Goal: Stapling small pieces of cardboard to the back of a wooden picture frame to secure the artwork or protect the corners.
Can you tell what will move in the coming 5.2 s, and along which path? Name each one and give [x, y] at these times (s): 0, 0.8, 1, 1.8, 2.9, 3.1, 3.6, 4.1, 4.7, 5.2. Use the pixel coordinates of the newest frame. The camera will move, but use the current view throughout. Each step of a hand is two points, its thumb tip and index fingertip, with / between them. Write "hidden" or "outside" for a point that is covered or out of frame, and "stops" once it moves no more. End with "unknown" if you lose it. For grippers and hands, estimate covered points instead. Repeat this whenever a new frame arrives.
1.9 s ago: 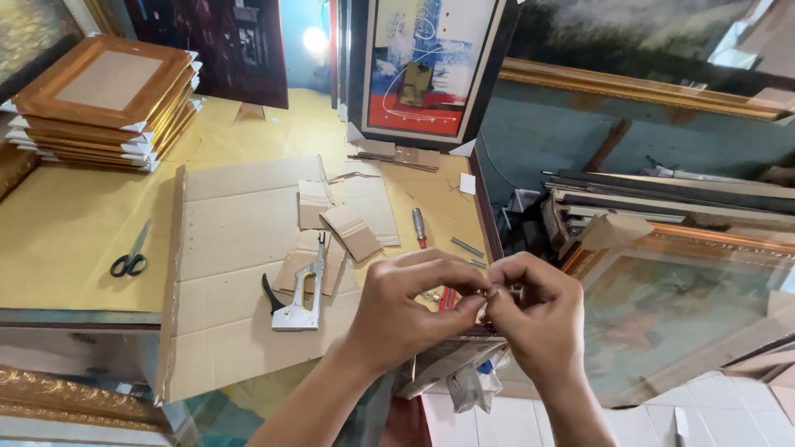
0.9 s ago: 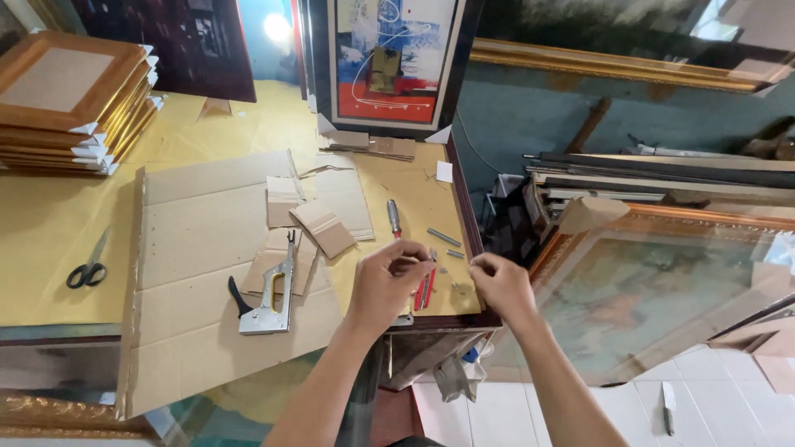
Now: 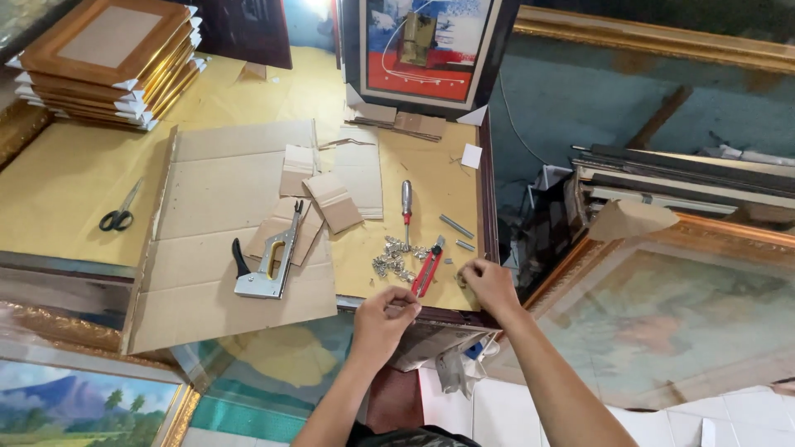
silver staple gun: [271, 258] [271, 258] [271, 258] [275, 250] [327, 285] [331, 290] [340, 292] [336, 296] [340, 294] [349, 283]
short strip of staples: [416, 302] [366, 286] [337, 292] [315, 286] hidden hidden hidden hidden hidden hidden
small broken-off bit of staples: [462, 279] [446, 281] [442, 281] [442, 281] hidden hidden hidden hidden hidden hidden
left hand: [416, 313]/[417, 304] [368, 290]/[357, 267] [339, 295]/[332, 271] [258, 297]/[264, 276] [306, 305]/[313, 294] [314, 308]/[320, 296] [303, 320]/[314, 307] [299, 322]/[308, 309] [301, 319]/[310, 305] [309, 311]/[320, 297]
right hand: [465, 267]/[459, 272] [372, 297]/[364, 278] [344, 299]/[337, 288] [314, 294]/[314, 281] [316, 293]/[311, 279] [308, 297]/[302, 283] [343, 292]/[343, 280] [337, 297]/[332, 284] [338, 298]/[331, 285] [343, 283]/[334, 271]

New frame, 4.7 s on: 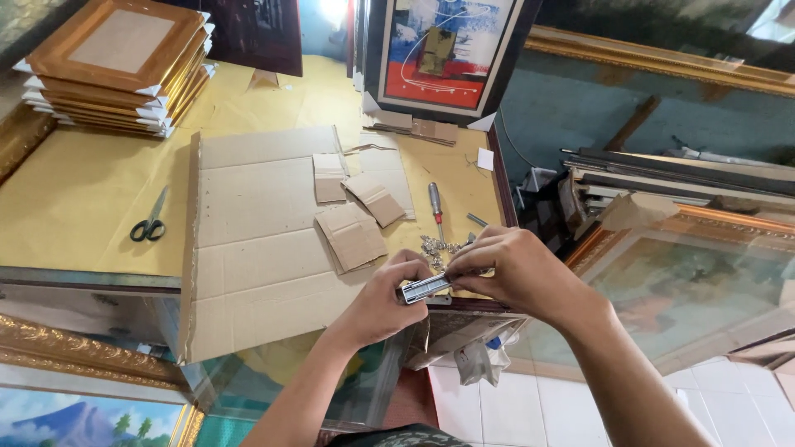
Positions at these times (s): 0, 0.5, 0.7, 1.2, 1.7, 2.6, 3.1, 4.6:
silver staple gun: [430, 287] [434, 277] [436, 271] [436, 269] [444, 271] [448, 278] [449, 280] [454, 275]
left hand: [418, 309]/[425, 296] [419, 302]/[429, 289] [423, 294]/[428, 281] [426, 291]/[431, 276] [432, 294]/[439, 276] [433, 304]/[440, 288] [435, 305]/[441, 289] [440, 305]/[445, 284]
right hand: [452, 288]/[444, 276] [466, 272]/[459, 261] [466, 272]/[461, 264] [450, 281]/[452, 266] [469, 274]/[470, 266] [472, 274]/[469, 266] [473, 280]/[466, 266] [487, 267]/[482, 263]

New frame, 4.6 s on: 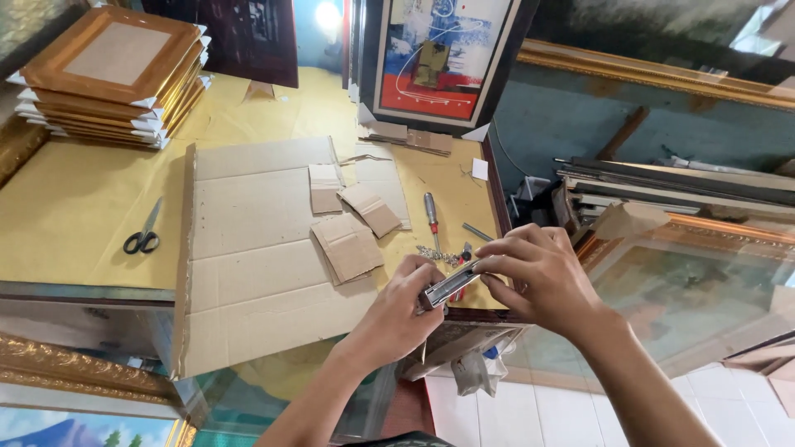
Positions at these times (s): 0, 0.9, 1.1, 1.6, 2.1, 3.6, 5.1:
silver staple gun: [451, 284] [446, 291] [439, 297] [461, 303] [480, 306] [411, 293] [489, 429]
large plastic-wrapped framed picture: [283, 385] [283, 385] [283, 385] [283, 385] [283, 385] [283, 385] [310, 417]
left hand: [437, 314]/[442, 293] [434, 315]/[437, 301] [425, 325]/[430, 310] [443, 332]/[445, 321] [456, 336]/[457, 324] [419, 276]/[415, 278] [387, 401]/[386, 343]
right hand: [483, 275]/[478, 272] [470, 281]/[468, 271] [474, 298]/[461, 288] [560, 271]/[550, 249] [590, 244]/[548, 245] [412, 353]/[419, 284] [489, 446]/[477, 423]

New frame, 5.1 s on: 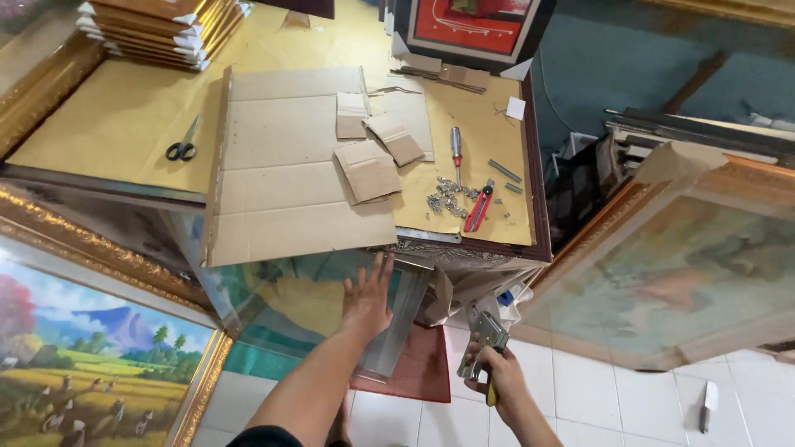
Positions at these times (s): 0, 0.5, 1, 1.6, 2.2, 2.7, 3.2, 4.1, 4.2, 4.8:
silver staple gun: [482, 343] [452, 311] [483, 331] [486, 301] [475, 313] [443, 321] [416, 351] [430, 357] [429, 353] [432, 343]
large plastic-wrapped framed picture: [313, 310] [308, 331] [317, 321] [320, 306] [317, 306] [277, 344] [242, 393] [248, 404] [250, 397] [244, 379]
folded cardboard corner piece: [439, 296] [439, 296] [439, 296] [439, 296] [439, 296] [439, 296] [380, 405] [391, 427] [393, 417] [393, 396]
left hand: [388, 310]/[391, 255] [394, 309]/[389, 273] [407, 292]/[391, 278] [424, 261]/[409, 256] [406, 265]/[396, 246] [403, 331]/[390, 314] [379, 369]/[366, 358] [387, 369]/[372, 365] [389, 365]/[374, 360] [387, 369]/[397, 355]
right hand: [479, 357]/[472, 337] [431, 332]/[440, 328] [464, 336]/[469, 324] [472, 303]/[475, 298] [461, 320]/[465, 320] [421, 344]/[435, 324] [395, 363]/[411, 356] [415, 358]/[415, 349] [411, 360]/[417, 351] [408, 347]/[417, 352]

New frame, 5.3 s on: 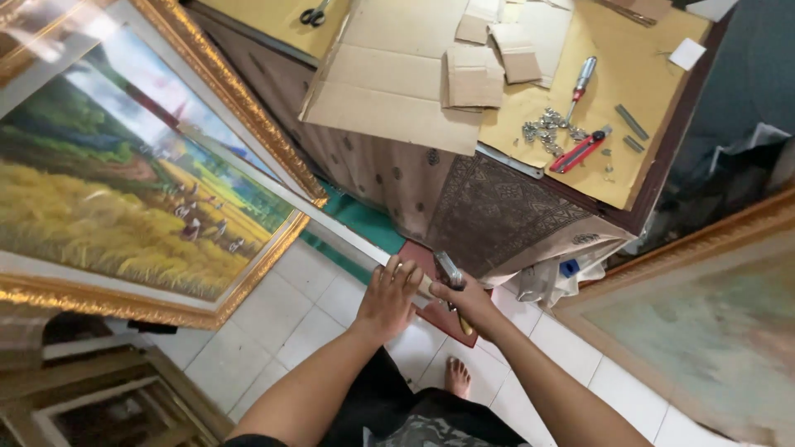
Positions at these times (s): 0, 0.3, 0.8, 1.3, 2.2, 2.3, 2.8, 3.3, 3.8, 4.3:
silver staple gun: [451, 278] [445, 289] [422, 315] [418, 314] [404, 306] [403, 305] [422, 299] [468, 227] [465, 73] [438, 80]
large plastic-wrapped framed picture: [298, 217] [307, 235] [304, 251] [302, 252] [295, 254] [296, 250] [303, 245] [316, 203] [334, 174] [303, 159]
folded cardboard corner piece: [424, 286] [415, 305] [397, 328] [395, 330] [393, 331] [395, 329] [400, 317] [432, 264] [451, 219] hidden
left hand: [409, 308]/[422, 270] [401, 323]/[408, 298] [391, 342]/[391, 319] [391, 342]/[389, 321] [391, 355]/[356, 299] [395, 356]/[357, 296] [395, 337]/[365, 288] [410, 272]/[406, 242] [411, 211]/[415, 191] [359, 176]/[370, 171]
right hand: [427, 287]/[439, 282] [461, 293]/[452, 286] [416, 297]/[419, 301] [408, 303]/[418, 313] [409, 303]/[416, 306] [408, 304]/[418, 302] [415, 296]/[425, 306] [468, 240]/[463, 222] [443, 86]/[472, 66] [368, 161]/[382, 145]

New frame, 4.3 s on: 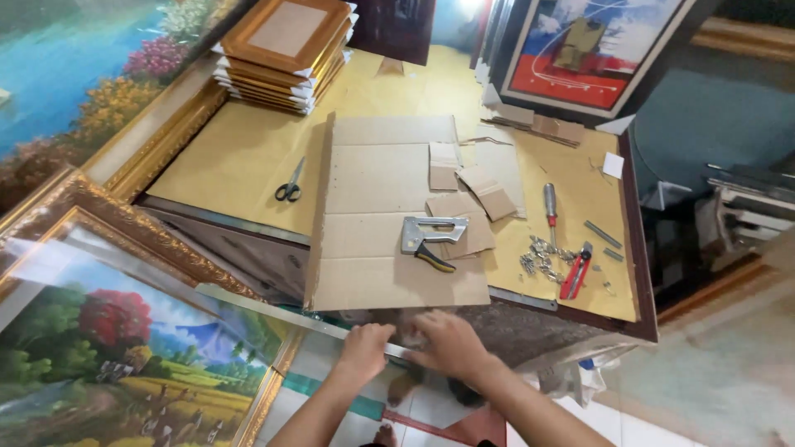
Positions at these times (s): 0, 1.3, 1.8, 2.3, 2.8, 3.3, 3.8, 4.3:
large plastic-wrapped framed picture: [323, 360] [553, 427] [508, 380] [512, 385] [519, 381] [513, 386] [514, 396] [521, 393]
folded cardboard corner piece: hidden hidden hidden [700, 382] [685, 376] [673, 393] [676, 415] [683, 401]
folded cardboard corner piece: [462, 223] [462, 223] [462, 223] [458, 215] [436, 315] [412, 333] [417, 347] [425, 341]
left hand: [378, 349]/[388, 341] [476, 373]/[437, 353] [420, 334]/[426, 337] [403, 334]/[411, 325] [400, 348]/[405, 312] [376, 360]/[384, 318] [397, 362]/[393, 341] [405, 359]/[392, 339]
right hand: [404, 354]/[411, 331] [658, 429]/[650, 397] [480, 235]/[497, 231] [447, 234]/[459, 232] [441, 302]/[442, 298] [418, 334]/[431, 330] [414, 356]/[423, 349] [402, 381]/[397, 346]

